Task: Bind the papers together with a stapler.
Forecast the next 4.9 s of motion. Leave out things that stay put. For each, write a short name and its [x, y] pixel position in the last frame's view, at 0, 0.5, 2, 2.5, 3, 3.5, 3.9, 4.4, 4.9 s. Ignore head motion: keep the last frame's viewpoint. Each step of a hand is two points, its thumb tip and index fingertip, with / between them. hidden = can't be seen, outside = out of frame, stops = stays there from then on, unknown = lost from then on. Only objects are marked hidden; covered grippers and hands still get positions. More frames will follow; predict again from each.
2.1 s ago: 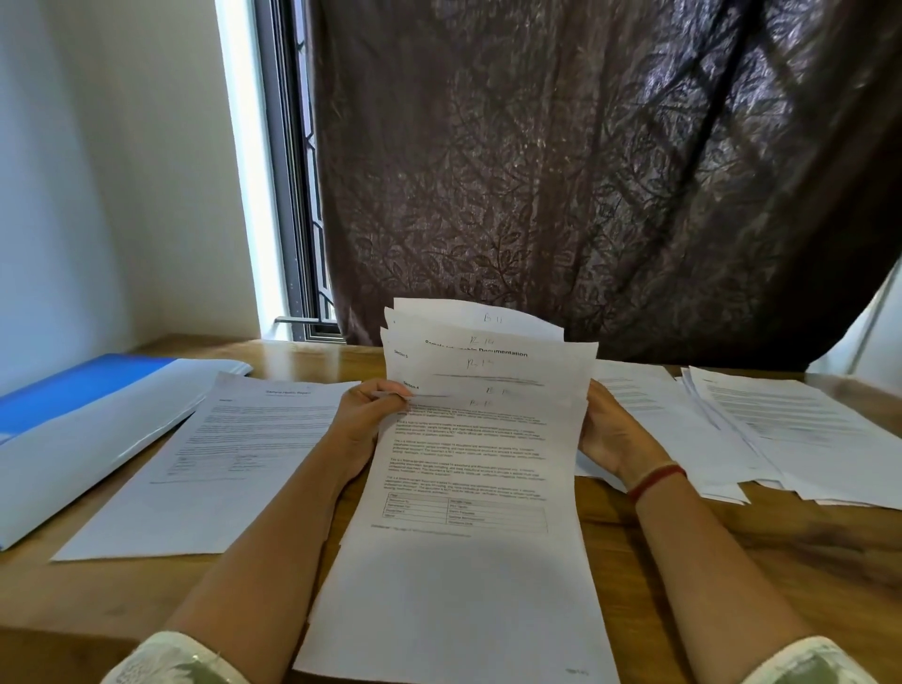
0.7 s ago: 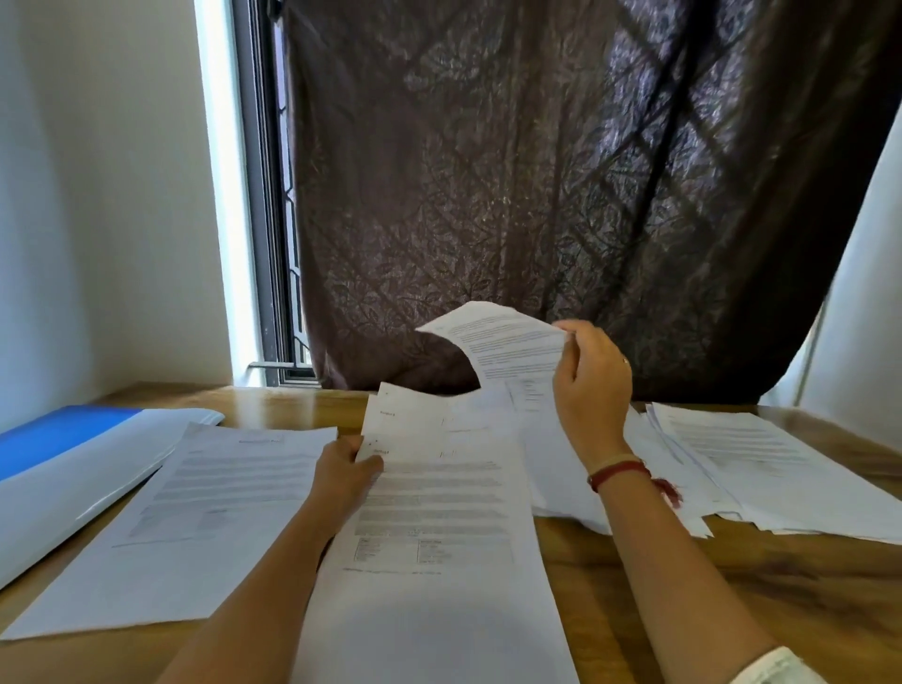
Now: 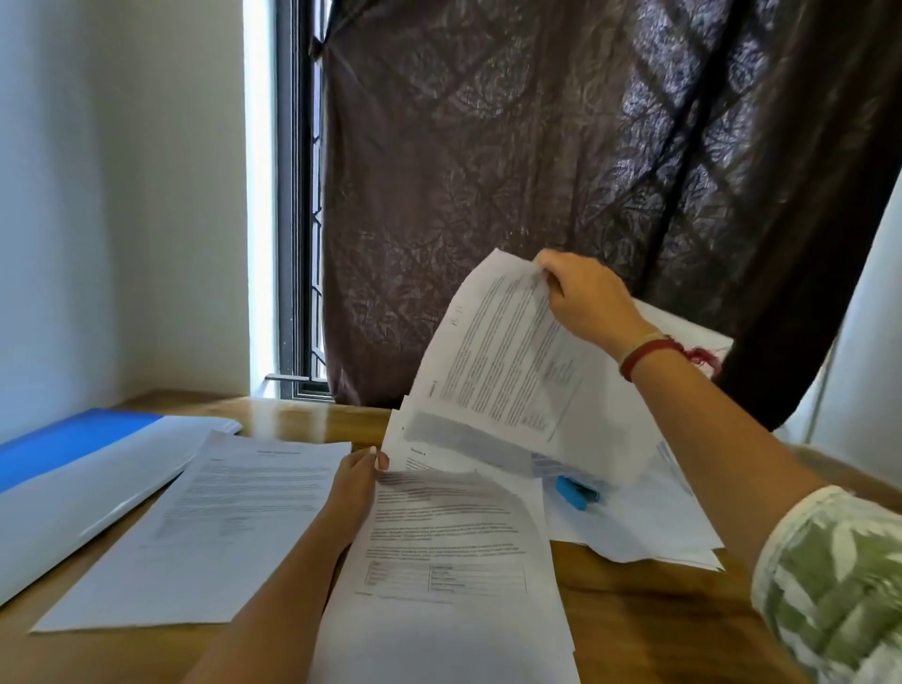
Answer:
stack of printed papers: [448, 564] [450, 567] [451, 535] [455, 518] stops
printed paper sheet: [543, 374] [534, 453] hidden hidden hidden hidden hidden hidden hidden
left hand: [382, 461]/[390, 472] [379, 462]/[386, 474] [381, 468]/[362, 442] [408, 470]/[387, 456] [406, 473]/[394, 443] [393, 478]/[381, 448] [398, 475]/[374, 443] [402, 482]/[371, 431] [399, 481]/[369, 434]
right hand: [549, 273]/[541, 274] [568, 371]/[567, 384] [493, 471]/[518, 441] [504, 476]/[517, 448] [520, 446]/[544, 421] [515, 443]/[541, 416] [519, 439]/[532, 424] [537, 426]/[534, 412] [522, 437]/[546, 425]

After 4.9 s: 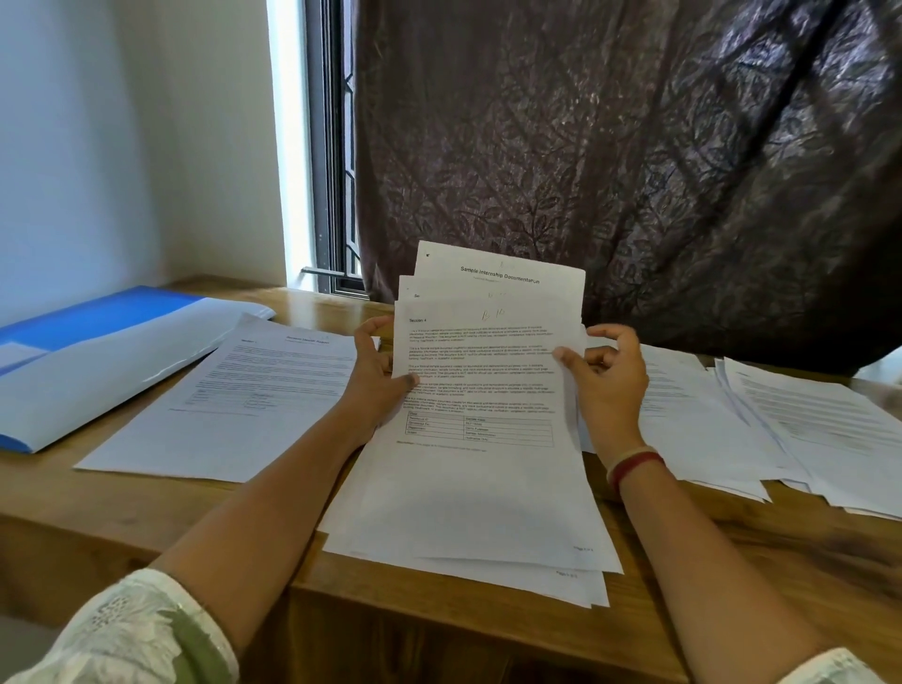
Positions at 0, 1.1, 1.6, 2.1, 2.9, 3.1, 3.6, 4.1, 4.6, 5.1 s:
stack of printed papers: [479, 423] [471, 444] [472, 436] [469, 436] [472, 418] [472, 414] [475, 424] [473, 426] [470, 441] [483, 438]
left hand: [422, 377]/[393, 326] [420, 380]/[410, 343] [419, 365]/[411, 361] [427, 368]/[430, 357] [420, 359]/[400, 330] [420, 357]/[395, 324] [419, 360]/[417, 339] [418, 364]/[418, 348] [421, 365]/[415, 358] [423, 372]/[424, 350]
right hand: [559, 342]/[589, 331] [532, 394]/[505, 386] [550, 394]/[584, 358] [534, 360]/[558, 348] [559, 331]/[560, 317] [554, 327]/[554, 318] [576, 337]/[585, 340] [565, 338]/[569, 338] [564, 328]/[551, 352] [591, 345]/[590, 346]

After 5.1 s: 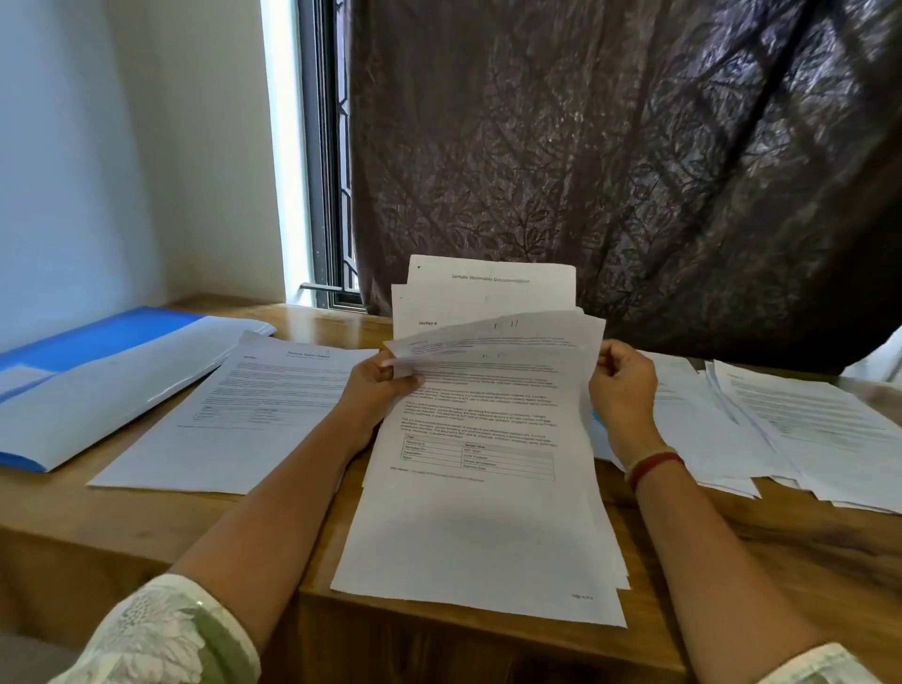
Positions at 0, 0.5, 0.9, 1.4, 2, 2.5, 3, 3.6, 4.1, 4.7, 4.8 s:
stack of printed papers: [482, 444] [476, 454] [472, 449] [482, 447] [476, 447] [474, 446] [474, 454] [475, 454] [472, 436] [545, 227] [533, 270]
left hand: [422, 383]/[422, 361] [429, 377]/[429, 359] [409, 372]/[416, 365] [419, 374]/[420, 367] [418, 383]/[398, 354] [416, 365]/[418, 367] [419, 383]/[419, 367] [420, 378]/[414, 363] [413, 377]/[419, 360] [459, 169]/[452, 153] [455, 214]/[449, 203]
right hand: [583, 351]/[582, 353] [577, 333]/[569, 336] [539, 361]/[524, 374] [557, 363]/[575, 355] [567, 340]/[565, 345] [592, 336]/[584, 344] [563, 352]/[557, 351] [566, 345]/[555, 343] [521, 382]/[529, 361] [639, 198]/[632, 192] [617, 229]/[620, 217]

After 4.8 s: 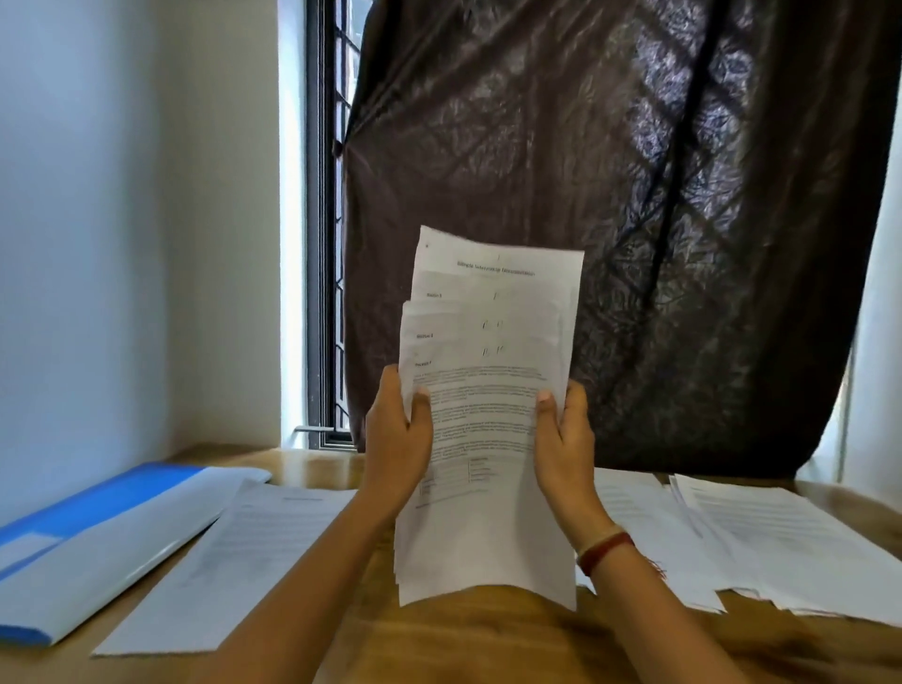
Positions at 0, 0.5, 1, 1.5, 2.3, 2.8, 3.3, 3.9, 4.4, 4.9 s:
stack of printed papers: [486, 420] [476, 434] [474, 439] [470, 453] [472, 450] [460, 501] [463, 561] [456, 597] [464, 603] [467, 604]
left hand: [425, 383]/[420, 376] [401, 448]/[402, 425] [392, 474]/[397, 443] [399, 480]/[399, 456] [390, 478]/[393, 461] [387, 516]/[394, 498] [400, 533]/[407, 540] [395, 517]/[395, 504] [403, 520]/[406, 516] [402, 518]/[404, 511]
right hand: [541, 388]/[544, 377] [538, 429]/[551, 403] [536, 452]/[547, 431] [534, 476]/[540, 461] [540, 484]/[539, 466] [512, 491]/[507, 495] [517, 500]/[511, 496] [510, 518]/[509, 515] [517, 516]/[528, 490] [524, 521]/[523, 498]

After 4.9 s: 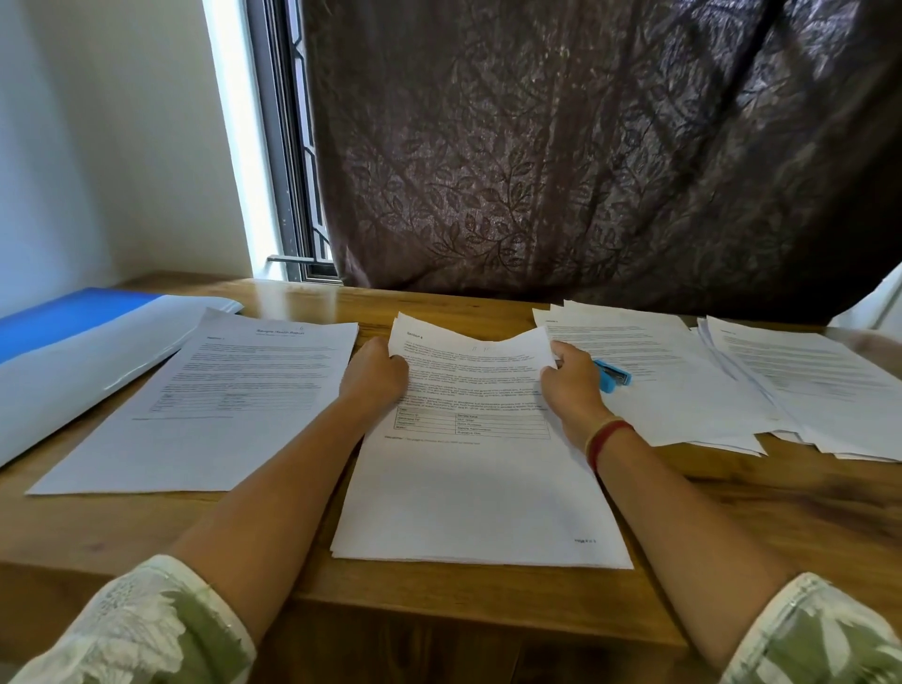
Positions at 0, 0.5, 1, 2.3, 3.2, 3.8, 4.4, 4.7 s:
stack of printed papers: [472, 443] [470, 444] [476, 454] [493, 514] stops
left hand: [399, 356]/[401, 349] [389, 344]/[388, 328] [392, 354]/[399, 351] [468, 381]/[481, 371] [466, 370]/[479, 363] [472, 386]/[478, 356] [468, 363]/[472, 368] [468, 364]/[470, 370]
right hand: [542, 362]/[542, 337] [538, 360]/[547, 329] [540, 370]/[549, 349] [492, 355]/[485, 352] [483, 359]/[481, 351] [486, 360]/[483, 354] [475, 361]/[474, 355] [586, 362]/[618, 339]

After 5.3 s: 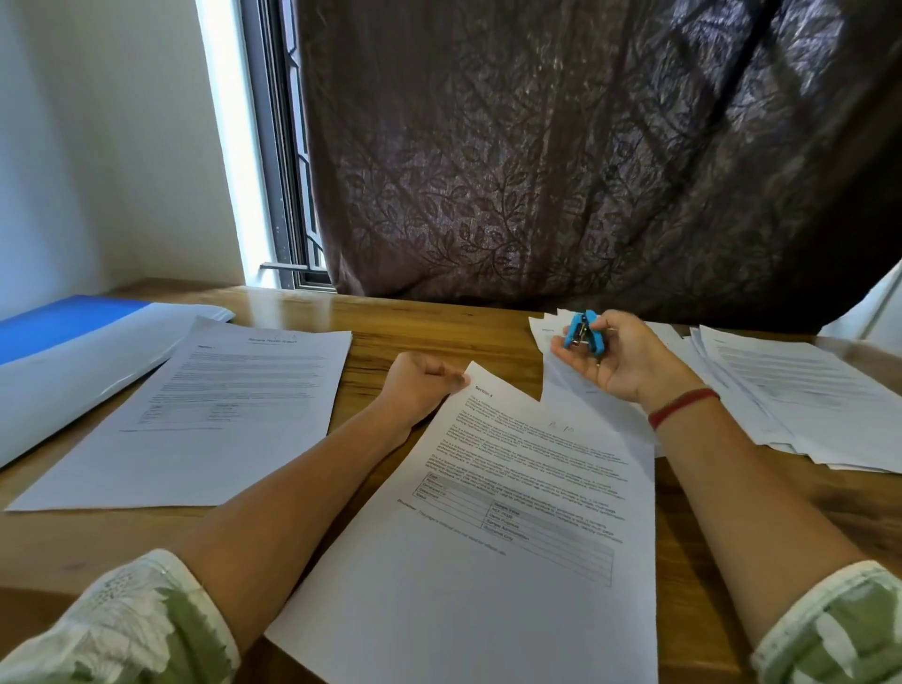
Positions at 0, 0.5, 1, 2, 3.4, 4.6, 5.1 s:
small blue stapler: [585, 334] [519, 341] [506, 346] [497, 352] [486, 362] [513, 345] [545, 328]
left hand: [467, 377]/[469, 382] [472, 380]/[475, 381] [477, 381]/[478, 383] [479, 381]/[481, 382] [486, 369]/[480, 385] [487, 401]/[488, 393] [469, 374]/[475, 382]
right hand: [585, 321]/[570, 328] [509, 337]/[515, 338] [489, 347]/[504, 340] [501, 333]/[481, 351] [478, 354]/[478, 374] [502, 329]/[506, 347] [539, 309]/[540, 323]

